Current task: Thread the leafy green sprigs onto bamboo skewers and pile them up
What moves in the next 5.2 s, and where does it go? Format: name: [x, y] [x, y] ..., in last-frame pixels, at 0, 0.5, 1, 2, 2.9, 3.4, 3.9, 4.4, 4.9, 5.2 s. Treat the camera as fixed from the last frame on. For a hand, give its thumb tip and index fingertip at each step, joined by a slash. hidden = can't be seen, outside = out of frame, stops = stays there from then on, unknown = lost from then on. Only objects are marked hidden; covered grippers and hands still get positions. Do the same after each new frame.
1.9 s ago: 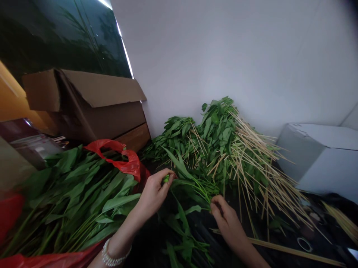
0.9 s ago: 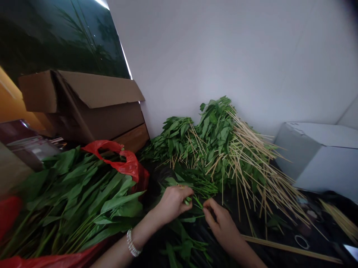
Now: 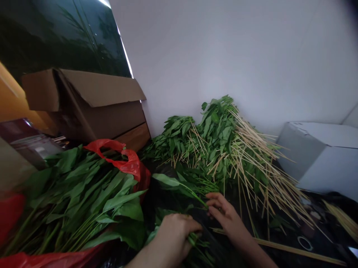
small bunch of green sprigs: [182, 234] [176, 202] [177, 192] [186, 200] [186, 205] [191, 204] [191, 200] [189, 207] [157, 173] [181, 180]
left hand: [197, 234]/[203, 236] [191, 204]/[192, 204] [179, 189]/[182, 193] [189, 199]/[192, 202] [197, 208]/[199, 206] [199, 207]/[199, 212] [206, 204]/[202, 201] [204, 211]/[201, 212] [159, 148]/[161, 149] [200, 177]/[197, 169]
right hand: [208, 206]/[206, 198] [207, 208]/[204, 199] [205, 208]/[201, 212] [206, 209]/[202, 213] [207, 209]/[205, 217] [207, 209]/[204, 217] [205, 210]/[206, 218] [208, 211]/[207, 221] [212, 200]/[209, 211] [216, 197]/[211, 201]

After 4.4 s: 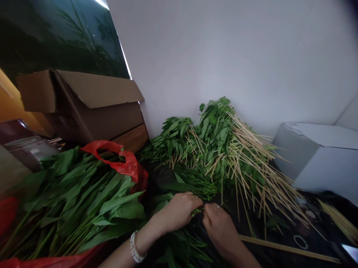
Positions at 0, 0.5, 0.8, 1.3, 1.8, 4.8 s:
small bunch of green sprigs: [187, 208] [155, 174] [180, 181] [189, 188] [186, 189] hidden
left hand: [202, 211]/[200, 213] [157, 149]/[160, 150] [199, 178]/[196, 170] [204, 204]/[206, 193] [194, 235]/[196, 233] unknown
right hand: [206, 212]/[205, 222] [210, 201]/[207, 212] [215, 198]/[209, 202] [213, 206]/[208, 203] [210, 210]/[206, 212] [193, 205]/[192, 208]

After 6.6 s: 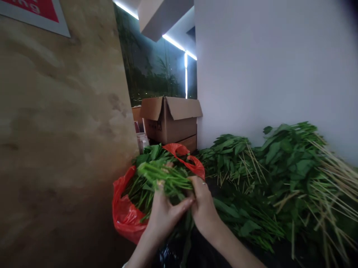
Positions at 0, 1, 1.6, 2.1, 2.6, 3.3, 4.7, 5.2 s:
handful of leafy green stalks: [168, 181] outside stops
slender green sprig: hidden hidden [253, 237] [274, 220] [270, 227] [270, 230] [254, 224] [265, 236]
left hand: [186, 193]/[171, 169] [267, 233]/[260, 235] [255, 223]/[258, 227] [264, 259]/[270, 263] [252, 208]/[253, 208] [257, 227]/[263, 226] [256, 255]/[273, 261] [260, 238]/[264, 234]
right hand: [188, 189]/[182, 183] [296, 248]/[288, 247] [286, 252]/[283, 254] [289, 243]/[281, 252] [291, 251]/[291, 267] [287, 248]/[285, 263] [284, 246]/[277, 249] [281, 250]/[275, 253]

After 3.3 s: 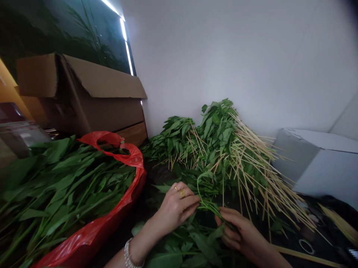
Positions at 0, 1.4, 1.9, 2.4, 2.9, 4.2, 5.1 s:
slender green sprig: [207, 201] [195, 202] [202, 210] [202, 213] [205, 208] stops
left hand: [197, 204]/[202, 200] [191, 240]/[206, 236] [197, 215]/[201, 209] [193, 206]/[194, 210] [184, 178]/[187, 183] [202, 205]/[201, 210] [197, 202]/[195, 208]
right hand: [218, 212]/[218, 225] [216, 212]/[213, 216] [214, 217]/[211, 221] [210, 218]/[209, 217] [217, 207]/[214, 210] [219, 212]/[214, 217] [213, 213]/[212, 215]

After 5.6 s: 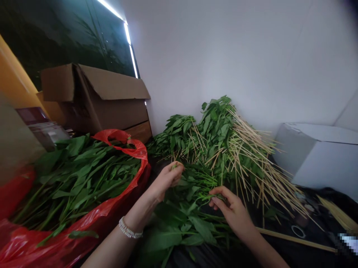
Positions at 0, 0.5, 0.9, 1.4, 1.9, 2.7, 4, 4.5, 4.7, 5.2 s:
slender green sprig: [201, 198] [206, 198] [206, 201] [172, 187] [167, 195] hidden hidden hidden hidden hidden
broad-leaved green sprig: hidden hidden hidden [177, 231] [177, 231] [186, 204] [196, 172] [258, 144] [250, 148] [195, 179]
left hand: [185, 168]/[185, 172] [202, 203]/[205, 201] [203, 207]/[202, 209] [174, 164]/[171, 176] [174, 172]/[172, 180] [170, 170]/[171, 179] [188, 200]/[192, 202] [187, 181]/[193, 181] [196, 174]/[198, 169] [175, 174]/[177, 178]
right hand: [212, 196]/[210, 196] [211, 201]/[206, 196] [213, 204]/[207, 210] [239, 191]/[235, 192] [228, 203]/[223, 204] [216, 203]/[214, 205] [222, 194]/[216, 189] [249, 184]/[243, 180] [245, 185]/[239, 181] [214, 195]/[212, 201]

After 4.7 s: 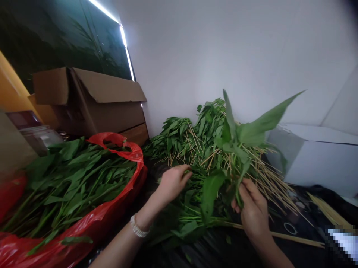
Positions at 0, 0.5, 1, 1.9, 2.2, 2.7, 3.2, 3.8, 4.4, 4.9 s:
broad-leaved green sprig: [241, 149] [190, 180] [189, 183] [187, 188] [192, 193] [184, 188] [191, 185] [190, 185] [193, 194] [196, 192]
left hand: [192, 176]/[193, 170] [171, 176]/[173, 180] [180, 187]/[184, 184] [178, 189]/[185, 185] [186, 193]/[189, 191] [179, 227]/[182, 232] unknown
right hand: [238, 184]/[232, 181] [208, 195]/[207, 201] unknown

